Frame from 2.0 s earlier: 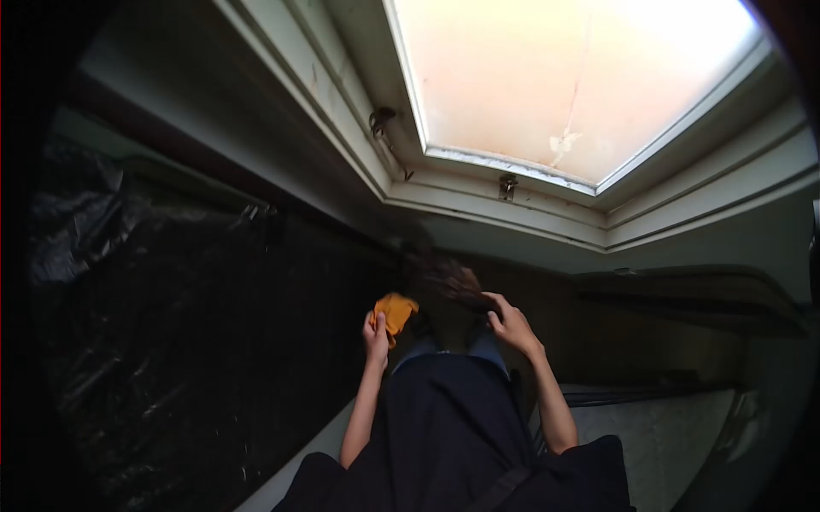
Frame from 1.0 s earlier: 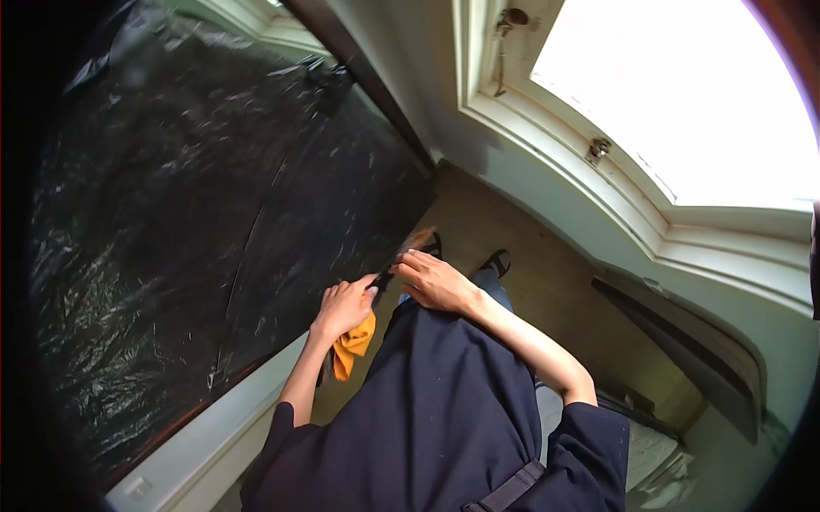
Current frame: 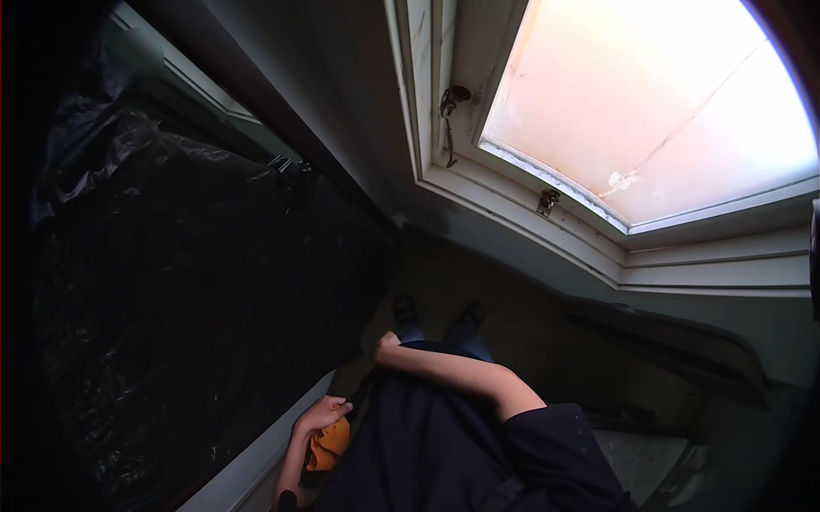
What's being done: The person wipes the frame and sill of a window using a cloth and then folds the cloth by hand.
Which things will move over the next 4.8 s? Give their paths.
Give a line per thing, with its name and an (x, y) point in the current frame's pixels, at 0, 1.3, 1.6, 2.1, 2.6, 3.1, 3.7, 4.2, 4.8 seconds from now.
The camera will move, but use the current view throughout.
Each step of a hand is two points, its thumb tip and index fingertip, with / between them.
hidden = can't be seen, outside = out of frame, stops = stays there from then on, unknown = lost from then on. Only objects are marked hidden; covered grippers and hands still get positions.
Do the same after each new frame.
orange cloth: (328, 444) hidden hidden hidden (538, 276) (458, 351) (407, 303) (400, 264) hidden
left hand: (350, 404)/(340, 415) (381, 362)/(366, 341) (368, 294)/(370, 266) (478, 314)/(480, 306) (460, 304)/(463, 292) (435, 321)/(452, 309) (385, 266)/(390, 249) (362, 228)/(363, 206) (423, 135)/(385, 107)
right hand: (371, 369)/(374, 365) (388, 352)/(386, 340) (390, 341)/(375, 326) (507, 316)/(494, 284) (529, 328)/(537, 305) (443, 401)/(437, 356) (425, 349)/(419, 308) (508, 261)/(491, 188) unknown

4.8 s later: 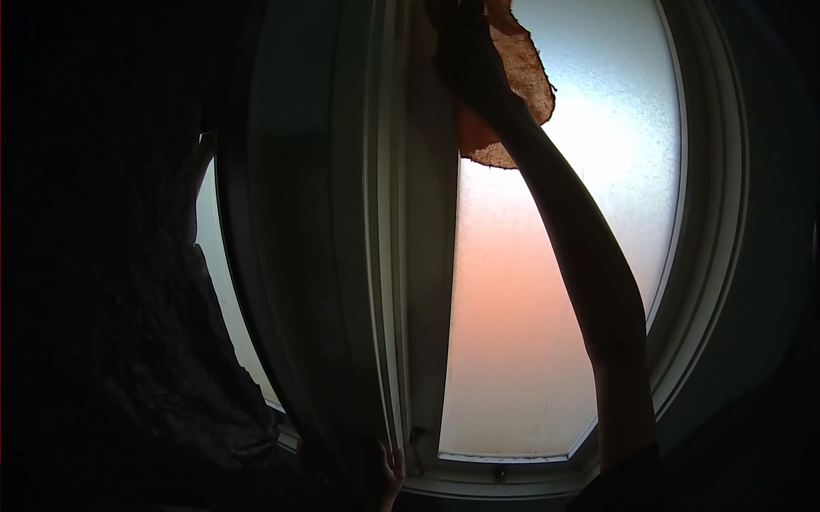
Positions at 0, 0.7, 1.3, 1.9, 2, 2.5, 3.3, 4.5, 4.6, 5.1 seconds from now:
orange cloth: (510, 83) (491, 129) (463, 175) (465, 224) (470, 248) (441, 282) (430, 389) (434, 457) (435, 457) (441, 472)
right hand: (448, 40)/(448, 6) (449, 38)/(415, 30) (407, 150)/(413, 124) (426, 222)/(421, 205) (418, 249)/(418, 230) (423, 314)/(420, 304) (419, 418)/(418, 402) (422, 473)/(416, 460) (428, 471)/(419, 456) (428, 481)/(420, 468)

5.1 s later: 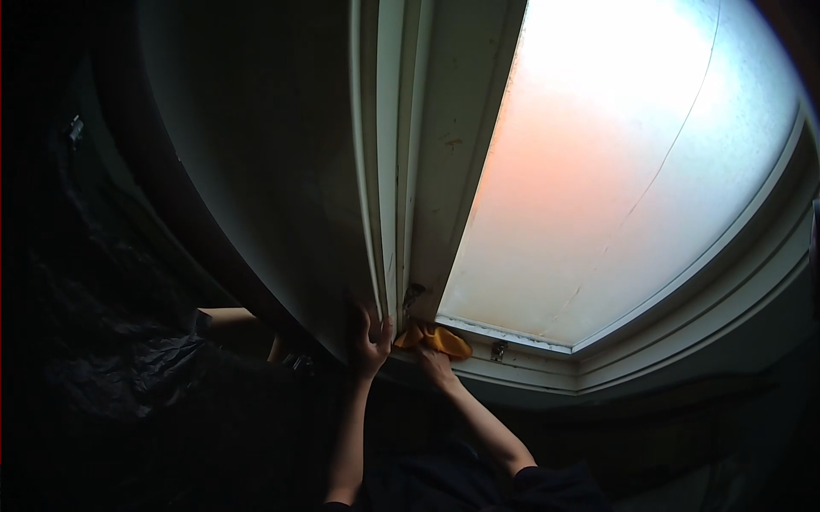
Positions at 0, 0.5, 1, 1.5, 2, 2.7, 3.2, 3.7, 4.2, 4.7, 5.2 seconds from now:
orange cloth: (436, 339) (451, 316) outside outside outside outside (553, 11) (482, 101) (472, 179) (459, 248) (430, 285)
right hand: (420, 348)/(414, 332) (446, 334)/(446, 315) unknown

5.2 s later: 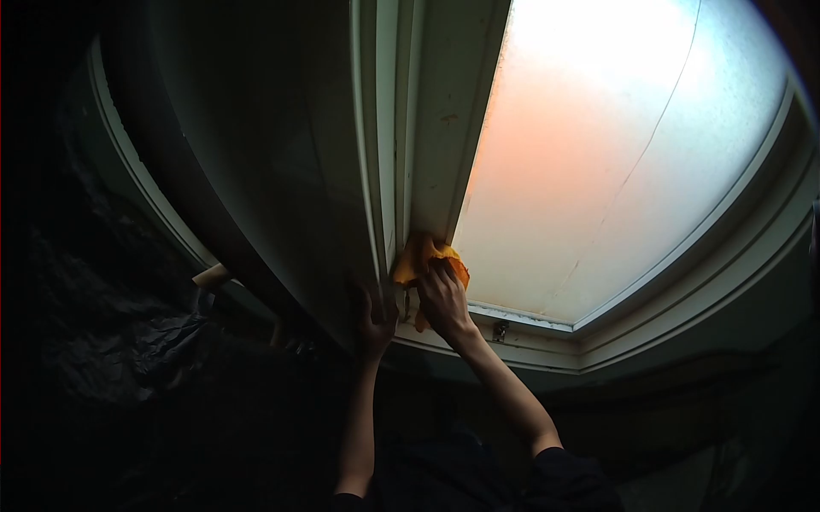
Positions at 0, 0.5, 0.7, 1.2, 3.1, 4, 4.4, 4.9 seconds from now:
orange cloth: (430, 262) (434, 288) (428, 292) (432, 298) hidden outside (496, 21) (473, 144)
right hand: (421, 287)/(422, 271) (415, 313)/(416, 291) stops

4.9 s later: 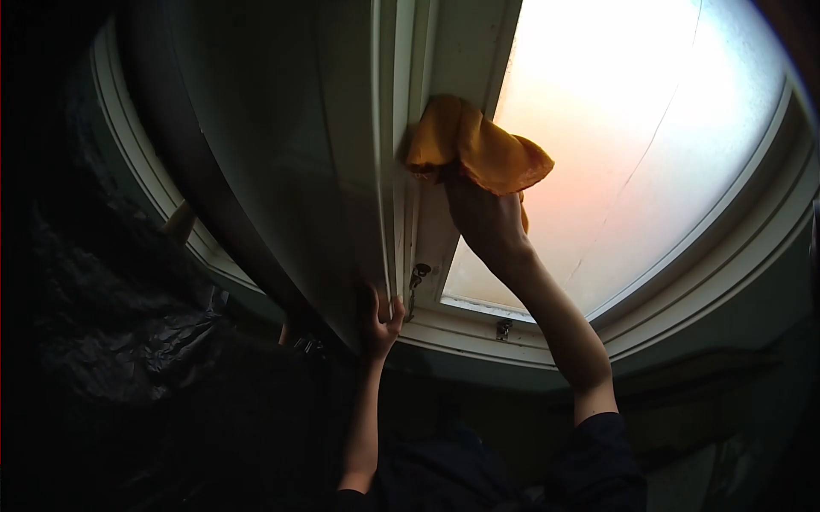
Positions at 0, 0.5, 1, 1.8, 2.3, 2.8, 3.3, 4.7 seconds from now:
orange cloth: (477, 150) (458, 231) (447, 282) (439, 315) (435, 319) (491, 414) (509, 435) hidden
left hand: (397, 300)/(369, 280) (398, 301)/(370, 279) (398, 303)/(369, 281) (397, 300)/(365, 279) (399, 301)/(368, 280) (481, 411)/(474, 383) (507, 434)/(506, 435) unknown
right hand: (451, 178)/(447, 166) (441, 253)/(440, 245) (437, 295)/(437, 277) (423, 319)/(424, 303) (420, 330)/(417, 318) (499, 422)/(489, 414) (526, 437)/(527, 423) unknown

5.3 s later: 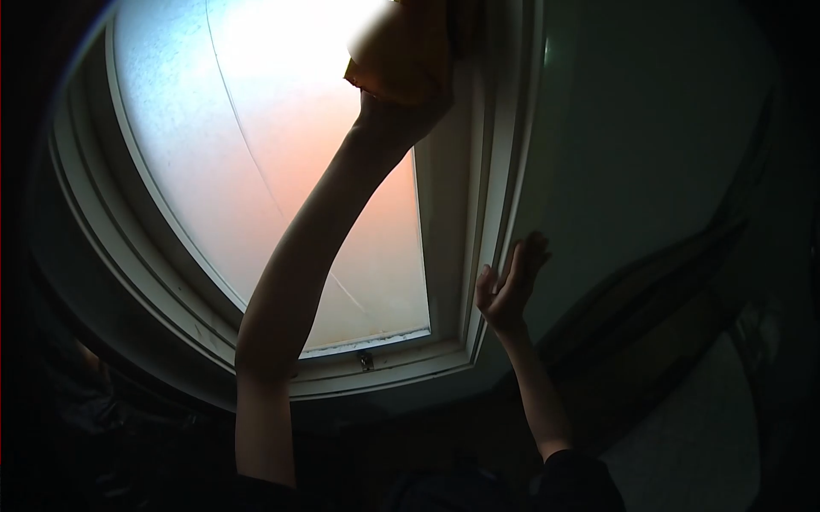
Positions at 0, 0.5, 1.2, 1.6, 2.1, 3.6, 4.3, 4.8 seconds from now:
orange cloth: (404, 54) (397, 120) (431, 199) (422, 258) (435, 298) outside outside (408, 70)
left hand: (462, 30)/outside (471, 105)/(475, 88) (462, 209)/(465, 194) (454, 265)/(457, 252) (464, 294)/(455, 265) outside outside (463, 61)/(474, 22)

